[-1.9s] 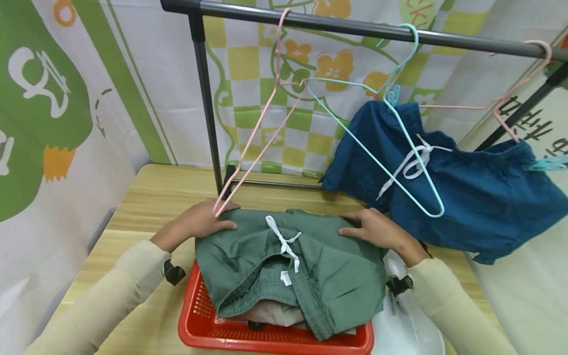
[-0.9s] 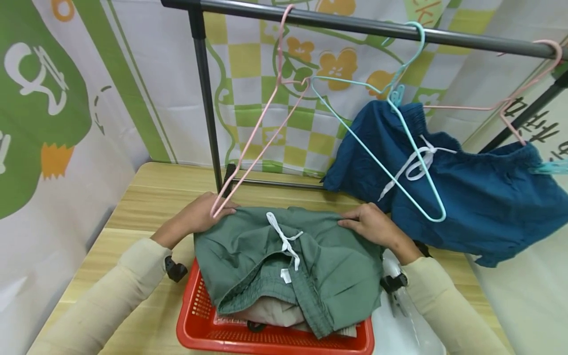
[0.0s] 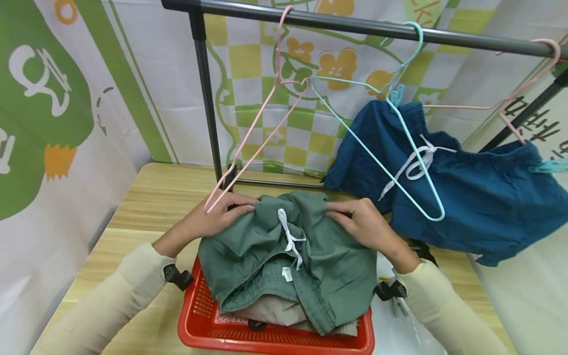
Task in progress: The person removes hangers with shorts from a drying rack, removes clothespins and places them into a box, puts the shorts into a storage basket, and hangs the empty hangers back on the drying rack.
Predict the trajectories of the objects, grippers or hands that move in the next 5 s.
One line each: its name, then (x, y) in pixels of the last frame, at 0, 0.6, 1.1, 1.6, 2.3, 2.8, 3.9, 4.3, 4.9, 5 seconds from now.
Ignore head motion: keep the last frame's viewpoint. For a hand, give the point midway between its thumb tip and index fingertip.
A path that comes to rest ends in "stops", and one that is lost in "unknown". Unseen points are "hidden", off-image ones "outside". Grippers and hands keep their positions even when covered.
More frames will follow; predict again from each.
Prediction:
green shorts: (288, 256) (284, 275) stops
left hand: (261, 206) (269, 260) (258, 288) (252, 283) (255, 286) (260, 282) (254, 255) (221, 229) (216, 233) (216, 234)
right hand: (328, 211) (309, 257) (314, 286) (306, 278) (299, 284) (294, 284) (333, 254) (417, 222) outside outside

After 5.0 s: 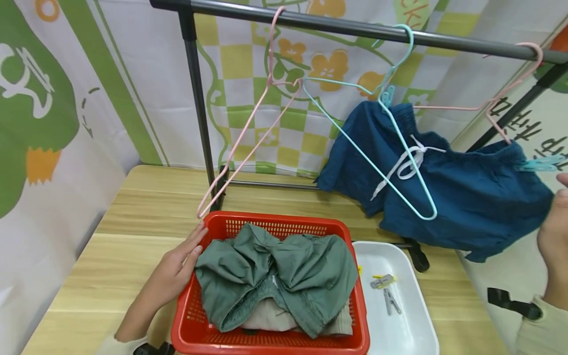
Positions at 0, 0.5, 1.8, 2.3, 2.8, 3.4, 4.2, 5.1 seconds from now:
blue shorts: (438, 184) (435, 186) (441, 185) (445, 191) (424, 207) (383, 223) (366, 230) (321, 224)
pink wire hanger: (487, 106) (487, 105) (504, 99) (512, 107) (478, 137) (411, 168) (358, 179) (324, 186)
teal clothespin: (541, 164) (537, 165) (546, 166) (551, 175) (530, 197) (460, 213) (410, 213) (380, 215)
teal clothespin: (387, 97) (387, 96) (396, 88) (400, 93) (378, 124) (333, 163) (289, 189) (248, 199)
right hand: (563, 180) (542, 178) (555, 180) (567, 185) (529, 211) (460, 225) (419, 229) (389, 228)

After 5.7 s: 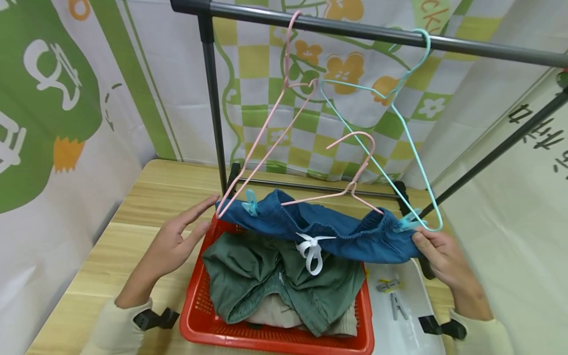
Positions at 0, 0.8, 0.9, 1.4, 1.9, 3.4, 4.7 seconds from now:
blue shorts: (319, 231) (309, 239) (309, 238) (304, 242) (300, 245) stops
pink wire hanger: (351, 188) (331, 214) (329, 213) (320, 214) (315, 221) stops
teal clothespin: (411, 222) (397, 236) (395, 236) (376, 241) (370, 248) (378, 247) (413, 262)
teal clothespin: (250, 204) (236, 235) (235, 233) (233, 232) (230, 239) stops
left hand: (218, 211) (240, 234) (239, 236) (233, 241) (231, 248) (231, 253) (231, 252)
right hand: (411, 234) (398, 242) (397, 243) (383, 252) (378, 245) (388, 242) (420, 259)

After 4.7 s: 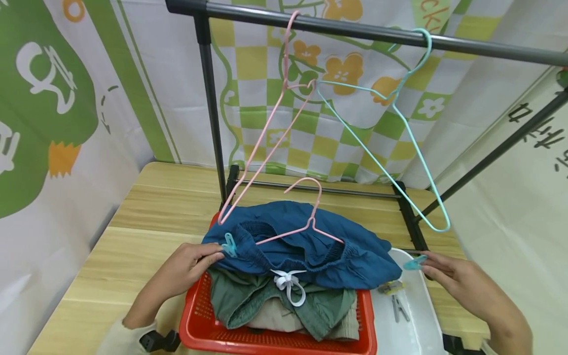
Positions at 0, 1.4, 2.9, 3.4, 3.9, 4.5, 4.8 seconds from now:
teal clothespin: (229, 246) (229, 245) (230, 239) (229, 241) (232, 237) (298, 241) (347, 246)
right hand: (421, 260) (269, 245) (227, 242) (229, 241) (232, 238) (300, 241) (352, 246)

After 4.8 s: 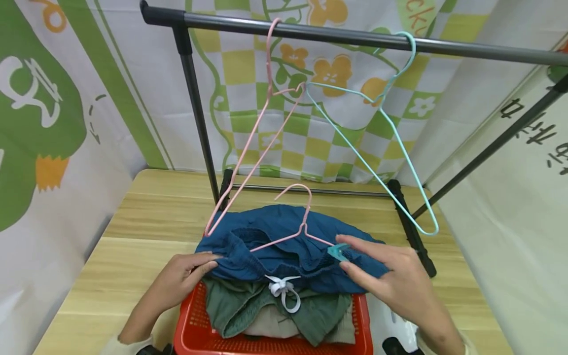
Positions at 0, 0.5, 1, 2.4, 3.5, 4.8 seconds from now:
pink wire hanger: (303, 228) (303, 226) (303, 228) (304, 230) (314, 230) (305, 238)
teal clothespin: (338, 252) (393, 264) (410, 274) (387, 298) stops
left hand: (226, 261) (226, 262) (225, 261) (226, 261) (247, 257) (262, 246)
right hand: (343, 252) (402, 264) (415, 275) (373, 254) (379, 260) (357, 254)

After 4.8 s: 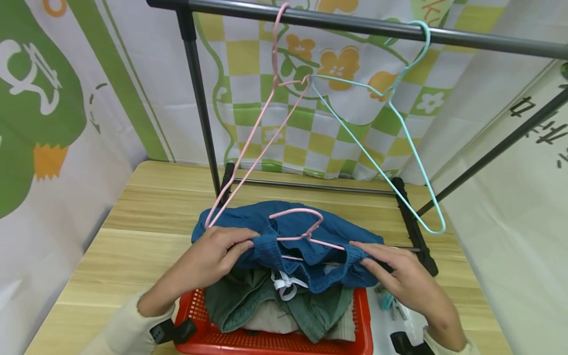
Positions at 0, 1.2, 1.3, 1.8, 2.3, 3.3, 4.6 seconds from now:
blue shorts: (293, 248) (298, 247) (298, 245) (306, 244) (307, 244) (298, 250) (302, 246)
pink wire hanger: (307, 235) (296, 230) (295, 228) (292, 208) (293, 203) (304, 220) (288, 206)
left hand: (262, 241) (254, 236) (254, 235) (251, 229) (252, 223) (260, 233) (250, 224)
right hand: (359, 253) (396, 256) (399, 256) (408, 252) (405, 259) (381, 252) (407, 255)

